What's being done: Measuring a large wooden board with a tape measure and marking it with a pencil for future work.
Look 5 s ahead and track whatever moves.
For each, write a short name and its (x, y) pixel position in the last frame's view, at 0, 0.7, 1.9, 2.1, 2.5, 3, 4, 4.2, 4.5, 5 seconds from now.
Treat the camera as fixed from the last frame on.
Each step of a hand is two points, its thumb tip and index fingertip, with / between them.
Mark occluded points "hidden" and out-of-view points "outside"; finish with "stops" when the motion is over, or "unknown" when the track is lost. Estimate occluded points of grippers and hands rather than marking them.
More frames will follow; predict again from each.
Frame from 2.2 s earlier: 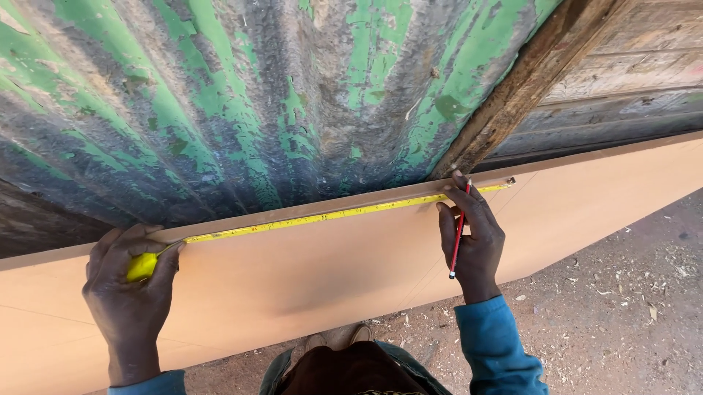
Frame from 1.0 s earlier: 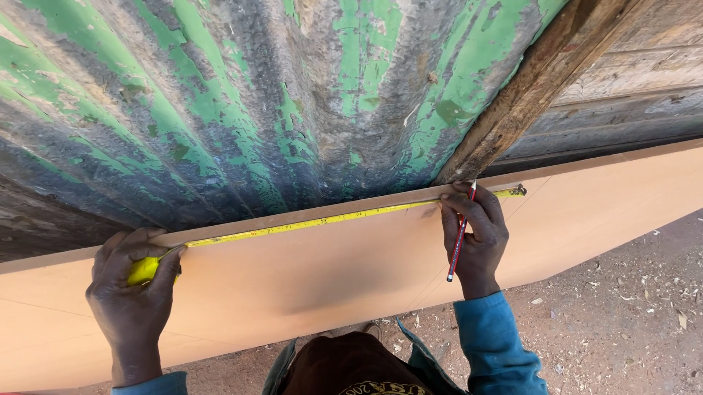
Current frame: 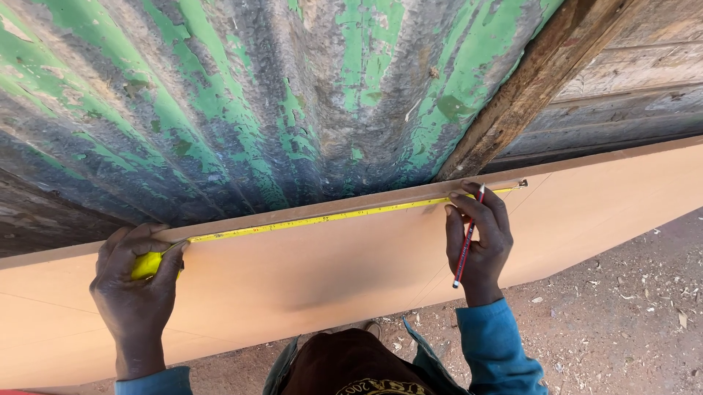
red pencil: (469, 236) (406, 268) (359, 265) (336, 259) (333, 258) (334, 257) (333, 266) (353, 287) (357, 240) (360, 238)
right hand: (452, 207)/(453, 199) (360, 259)/(356, 254) (325, 251)/(318, 242) (306, 243)/(299, 235) (302, 239)/(293, 234) (304, 239)/(296, 234) (303, 258)/(299, 255) (319, 265)/(307, 256) (339, 229)/(328, 209) (341, 216)/(328, 209)

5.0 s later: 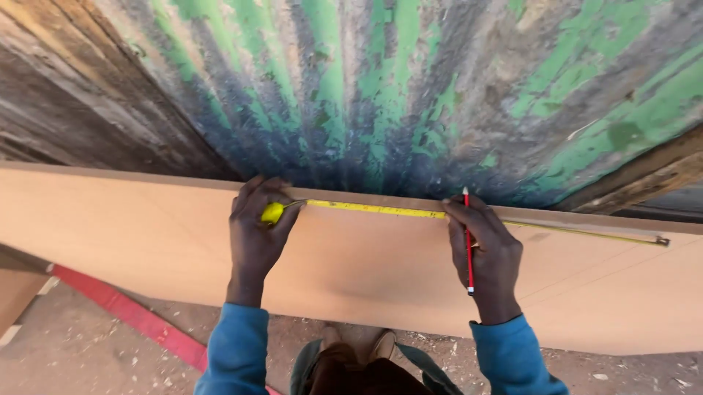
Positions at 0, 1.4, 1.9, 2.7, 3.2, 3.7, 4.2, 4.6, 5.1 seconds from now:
yellow tape measure: (272, 213) (272, 210) (257, 209) (213, 205) (213, 207) (212, 209) (218, 208) stops
red pencil: (468, 241) (462, 236) (462, 237) (461, 236) (458, 239) (456, 242) (462, 276) (397, 287) (405, 282)
left hand: (300, 202)/(287, 203) (293, 203)/(284, 201) (285, 202)/(271, 198) (248, 195)/(232, 198) stops
right hand: (453, 216)/(443, 206) (448, 214)/(440, 201) (449, 214)/(442, 201) (448, 214)/(439, 202) (443, 216)/(438, 202) (441, 218)/(437, 203) (437, 235)/(430, 221) (366, 260)/(367, 247) (374, 255)/(369, 251)

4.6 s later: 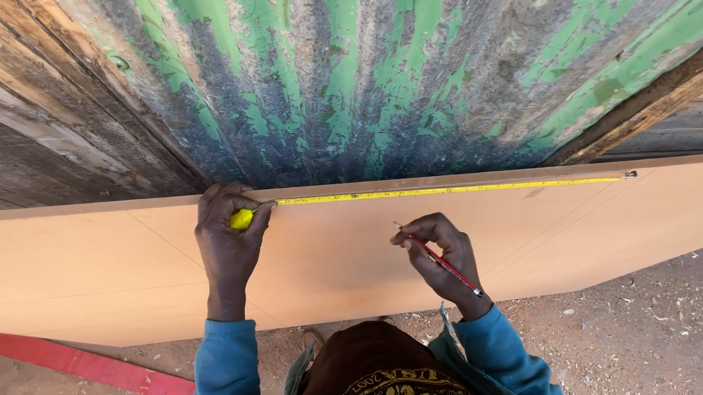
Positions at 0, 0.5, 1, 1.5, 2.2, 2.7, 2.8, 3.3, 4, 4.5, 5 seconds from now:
red pencil: (439, 260) (445, 254) (423, 249) (449, 239) (422, 232) (401, 237) (394, 233) (371, 241) (341, 235) stops
right hand: (404, 243)/(403, 230) (409, 237)/(403, 233) (389, 233)/(384, 225) (417, 214)/(418, 208) (393, 212)/(394, 205) (370, 214)/(369, 208) (366, 213)/(365, 206) (339, 222)/(337, 213) (312, 218)/(307, 213) (306, 214)/(302, 210) (306, 212)/(300, 208)

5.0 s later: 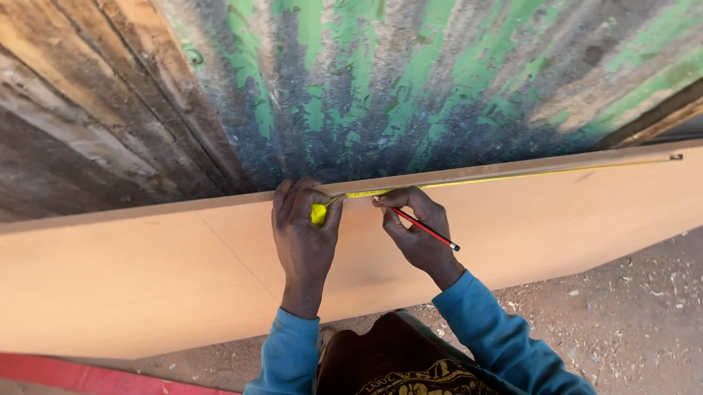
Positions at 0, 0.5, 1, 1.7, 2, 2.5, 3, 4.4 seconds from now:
yellow tape measure: (319, 214) (319, 217) (316, 238) (356, 389) outside outside outside (146, 254)
red pencil: (420, 225) (413, 230) (428, 320) (411, 317) (405, 316) (432, 296) (258, 359) (418, 215)
left hand: (339, 200)/(327, 203) (340, 198)/(328, 203) (333, 223)/(327, 228) (367, 384)/(364, 386) outside outside (258, 388)/(262, 388) (172, 227)/(162, 226)
right hand: (384, 204)/(380, 200) (383, 213)/(380, 211) (401, 314)/(400, 319) (393, 336)/(393, 341) (392, 339)/(394, 352) (417, 313)/(405, 316) (261, 373)/(247, 379) (375, 210)/(378, 209)

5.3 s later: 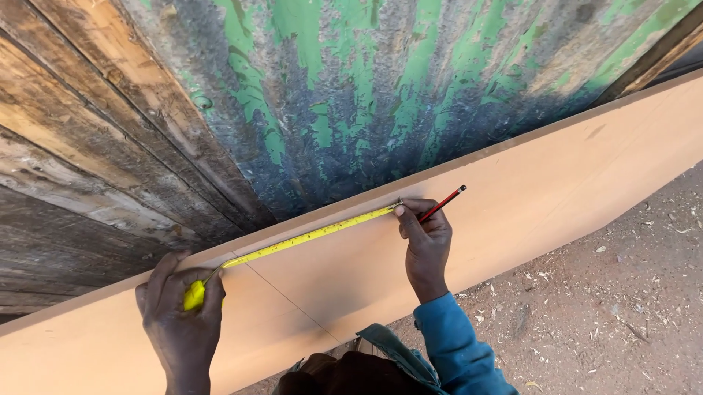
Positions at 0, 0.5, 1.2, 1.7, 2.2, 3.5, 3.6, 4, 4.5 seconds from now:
red pencil: (439, 206) (437, 204) (459, 220) (351, 268) (338, 267) (337, 264) (339, 261) (338, 262) (339, 269)
right hand: (398, 208)/(402, 205) (397, 207)/(401, 202) (437, 217)/(420, 215) (318, 267)/(309, 260) (307, 256)/(298, 252) (307, 253)/(298, 252) (306, 252)/(298, 251) (307, 254)/(298, 252) (310, 264)/(301, 264)

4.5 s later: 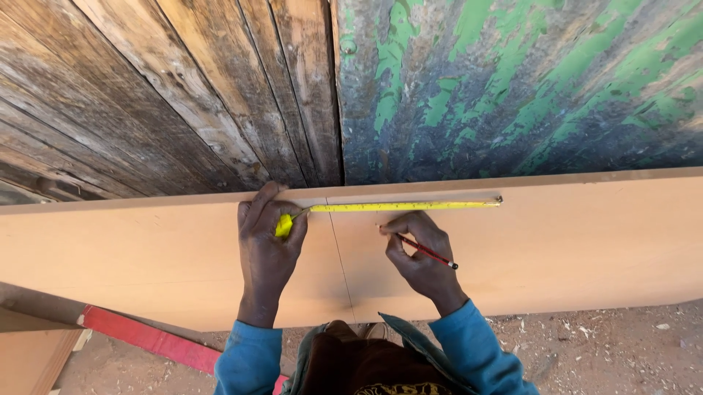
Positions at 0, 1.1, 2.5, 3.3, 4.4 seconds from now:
yellow tape measure: (285, 225) (287, 226) (298, 217) (287, 228) (287, 228)
red pencil: (418, 247) (394, 298) (401, 276) (426, 259) (407, 247)
right hand: (390, 234)/(384, 230) (368, 294)/(357, 296) (384, 272)/(380, 265) (394, 243)/(388, 236) (381, 232)/(372, 224)

